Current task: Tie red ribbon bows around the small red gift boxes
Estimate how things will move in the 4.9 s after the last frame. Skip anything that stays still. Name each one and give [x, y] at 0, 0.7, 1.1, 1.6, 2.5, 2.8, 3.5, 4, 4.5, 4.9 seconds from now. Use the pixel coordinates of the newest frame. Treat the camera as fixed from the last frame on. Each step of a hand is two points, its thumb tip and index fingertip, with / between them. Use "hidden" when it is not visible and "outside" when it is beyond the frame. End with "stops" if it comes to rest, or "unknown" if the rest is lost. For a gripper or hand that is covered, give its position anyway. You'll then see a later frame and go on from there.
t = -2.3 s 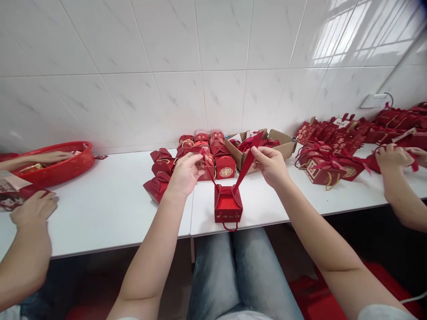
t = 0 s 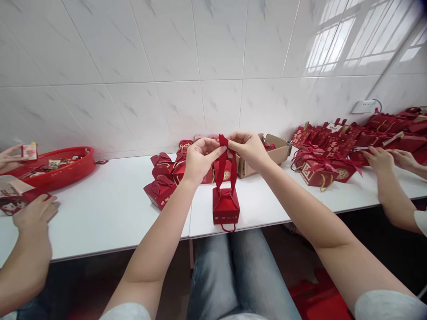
red satin ribbon: [225, 164] [226, 164] [226, 164] [226, 167] [228, 163] [225, 187] [225, 196] stops
left hand: [226, 147]/[219, 147] [223, 146]/[221, 145] [227, 150]/[225, 149] [230, 167]/[224, 155] [215, 162]/[218, 154] [189, 188]/[186, 183] [192, 207]/[193, 207] stops
right hand: [222, 141]/[224, 144] [226, 146]/[225, 156] [226, 146]/[225, 150] [231, 159]/[230, 164] [244, 160]/[239, 156] [261, 182]/[258, 179] [258, 194]/[257, 195] stops

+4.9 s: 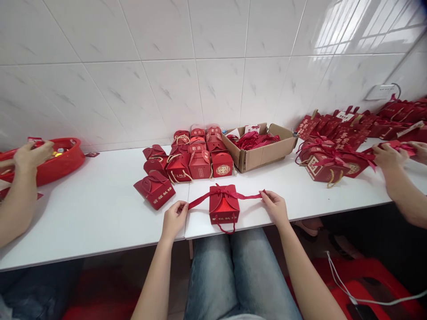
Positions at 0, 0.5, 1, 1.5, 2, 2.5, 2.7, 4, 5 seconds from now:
left hand: [188, 204]/[188, 208] [188, 205]/[189, 208] [189, 203]/[188, 210] [188, 202]/[183, 211] [210, 197]/[209, 187] [212, 197]/[207, 204] [213, 196]/[208, 205] [217, 201]/[205, 211] [209, 191]/[202, 199]
right hand: [261, 192]/[259, 192] [261, 193]/[259, 192] [261, 192]/[259, 192] [264, 191]/[264, 187] [242, 191]/[240, 184] [236, 193]/[242, 204] [235, 194]/[242, 206] [244, 193]/[246, 196] [245, 188]/[243, 183]

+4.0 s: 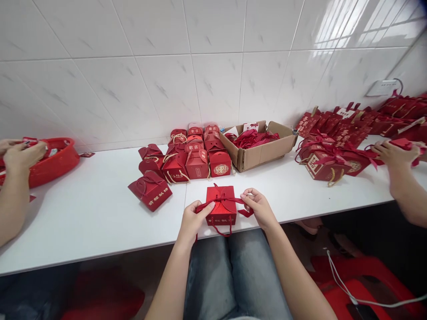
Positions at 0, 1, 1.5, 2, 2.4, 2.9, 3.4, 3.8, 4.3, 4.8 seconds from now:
red satin ribbon: [222, 199] [220, 196] [215, 193] [217, 194] [221, 198] [222, 201] [224, 202] [225, 199] [229, 197] [228, 199]
left hand: [214, 203]/[202, 214] [206, 193]/[199, 201] [213, 195]/[202, 191] [213, 194]/[205, 190] [199, 196]/[203, 202] [204, 202]/[197, 213] [206, 202]/[193, 215] [207, 202]/[199, 198] [230, 190]/[229, 191] [226, 189]/[224, 189]
right hand: [242, 195]/[244, 198] [244, 189]/[242, 184] [217, 198]/[215, 179] [218, 196]/[217, 186] [235, 197]/[241, 208] [237, 193]/[243, 201] [243, 197]/[244, 204] [250, 204]/[239, 200] [235, 200]/[234, 193] [246, 200]/[245, 202]

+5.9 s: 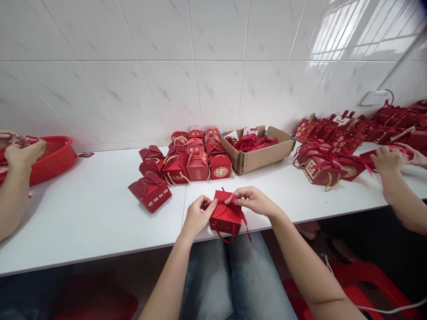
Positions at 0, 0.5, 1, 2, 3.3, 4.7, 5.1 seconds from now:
red satin ribbon: [228, 204] [228, 199] [226, 193] [222, 199] [221, 198] [224, 200] [226, 202]
left hand: [216, 200]/[211, 207] [214, 205]/[207, 214] [227, 181]/[229, 184] [217, 202]/[218, 205] [220, 200]/[221, 202] [217, 200]/[220, 202] [219, 205]/[223, 207]
right hand: [231, 203]/[230, 206] [229, 199]/[228, 199] [223, 207]/[227, 213] [222, 203]/[227, 196] [225, 198]/[226, 203] [232, 198]/[224, 200] [234, 201]/[223, 187]

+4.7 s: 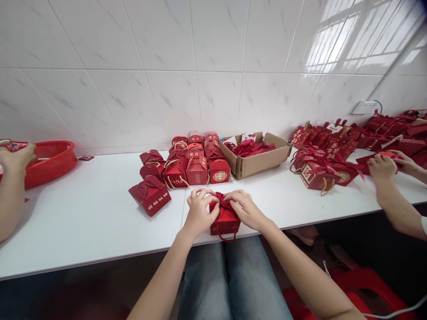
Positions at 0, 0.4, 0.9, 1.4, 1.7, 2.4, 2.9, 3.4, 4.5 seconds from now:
red satin ribbon: [223, 203] [225, 205] [227, 205] [231, 209] stops
left hand: [217, 203]/[219, 205] [219, 208]/[222, 210] [218, 208]/[222, 210] [219, 207]/[223, 208] [219, 206]/[223, 207] [221, 209]/[222, 207] [218, 204]/[217, 205] [223, 210]/[223, 207] [224, 209]/[223, 210]
right hand: [231, 202]/[223, 203] [232, 204]/[222, 190] [232, 202]/[219, 187] [237, 207]/[230, 204] [225, 203]/[221, 201] [225, 207]/[223, 208] [228, 210]/[227, 209] [234, 205]/[228, 208] [240, 201]/[228, 208]

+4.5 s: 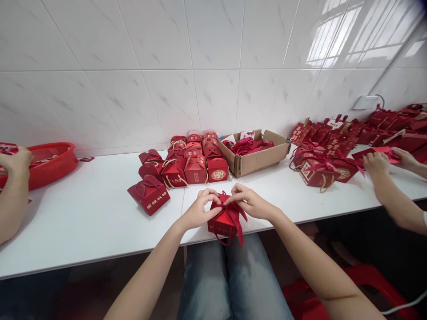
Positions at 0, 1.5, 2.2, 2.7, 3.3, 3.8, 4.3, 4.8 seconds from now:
left hand: [222, 207]/[220, 208] [221, 203]/[221, 203] [222, 200]/[216, 204] [224, 204]/[215, 205] [225, 199]/[214, 205] [225, 200]/[213, 209] stops
right hand: [237, 200]/[225, 206] [236, 201]/[228, 194] [234, 200]/[234, 197] [235, 197]/[229, 193] [232, 200]/[230, 198] [238, 203]/[233, 200] [236, 205]/[224, 203] [236, 207]/[222, 202]

